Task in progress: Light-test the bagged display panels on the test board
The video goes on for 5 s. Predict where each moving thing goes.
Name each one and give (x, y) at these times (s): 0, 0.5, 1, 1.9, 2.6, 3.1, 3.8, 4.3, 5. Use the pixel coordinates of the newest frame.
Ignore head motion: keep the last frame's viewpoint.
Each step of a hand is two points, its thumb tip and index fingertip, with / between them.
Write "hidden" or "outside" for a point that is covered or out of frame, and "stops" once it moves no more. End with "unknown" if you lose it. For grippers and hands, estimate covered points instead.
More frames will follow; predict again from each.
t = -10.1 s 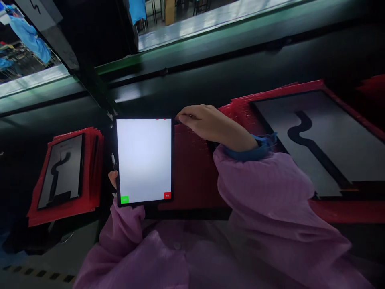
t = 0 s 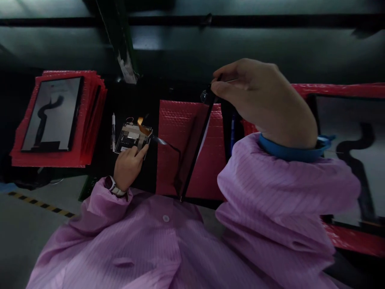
display panel with flex cable: (197, 144) (198, 144) (193, 142) (185, 138) (186, 135) (185, 135) (191, 129) (194, 135) (25, 94)
red bubble-wrap bag: (183, 149) (183, 149) (183, 149) (183, 149) (183, 149) (183, 149) (193, 132) (193, 137) (31, 106)
left hand: (139, 153)/(147, 145) (157, 174)/(163, 160) (155, 165)/(157, 154) (160, 126)/(156, 128) (158, 130)/(156, 135) (137, 103)/(130, 89) (168, 166)/(176, 165) (162, 154)/(141, 126) outside

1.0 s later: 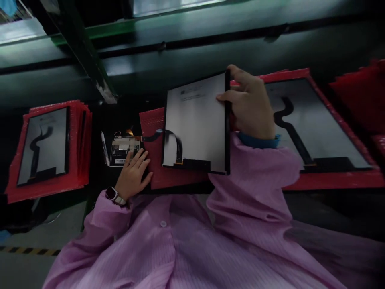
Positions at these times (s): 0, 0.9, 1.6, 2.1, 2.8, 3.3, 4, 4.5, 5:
display panel with flex cable: (178, 142) (171, 140) (171, 138) (170, 138) (171, 133) (171, 137) (20, 134) (43, 142) (43, 142)
red bubble-wrap bag: (156, 153) (156, 153) (156, 153) (156, 153) (168, 136) (166, 139) (25, 143) (48, 148) (48, 148)
left hand: (152, 171)/(151, 161) (147, 135)/(144, 138) (146, 139)/(145, 144) (123, 120)/(115, 111) (163, 169)/(169, 166) (154, 159)/(130, 139) outside (42, 164)/(38, 154) (174, 177)/(177, 174)

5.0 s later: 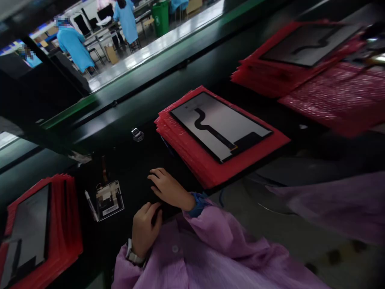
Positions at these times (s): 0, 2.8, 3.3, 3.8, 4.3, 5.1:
left hand: (160, 209)/(163, 204) (161, 254)/(182, 269) (170, 264)/(193, 260) (173, 262)/(178, 255) (178, 253)/(179, 255) (183, 225)/(192, 232)

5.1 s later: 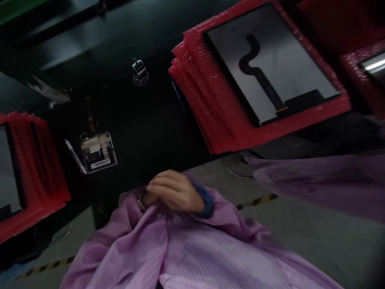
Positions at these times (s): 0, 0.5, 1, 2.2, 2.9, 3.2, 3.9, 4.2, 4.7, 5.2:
display panel with flex cable: (268, 64) (268, 64) (212, 130) (162, 139) (154, 132) (150, 132) stops
red bubble-wrap bag: (265, 71) (265, 71) (202, 133) (150, 150) (149, 139) stops
blue pen: (179, 95) (179, 95) (179, 95) (179, 95) (179, 95) (179, 95) (179, 95) (186, 122) (169, 176) (236, 140)
blue pen cap: hidden hidden hidden hidden hidden hidden hidden hidden (155, 193) (154, 211)
left hand: (175, 181)/(180, 186) (186, 194)/(188, 196) unknown

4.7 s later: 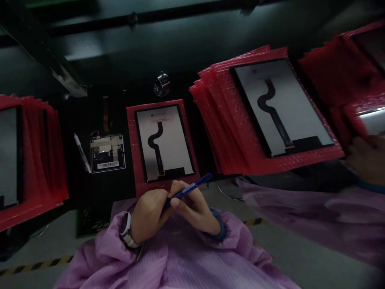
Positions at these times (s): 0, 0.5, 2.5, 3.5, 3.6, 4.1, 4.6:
blue pen: (188, 189) (264, 167) outside (243, 201) (239, 203) (222, 237) (202, 170)
blue pen cap: (167, 204) (165, 223) hidden (185, 207) (184, 208) (170, 216) hidden
left hand: (177, 208)/(171, 205) (167, 222)/(156, 238) unknown
right hand: (172, 199)/(171, 202) (246, 168)/(232, 179) (324, 106)/(335, 126) (205, 190)/(199, 204) (201, 192)/(196, 205) (178, 208)/(159, 199) (169, 149)/(155, 145)

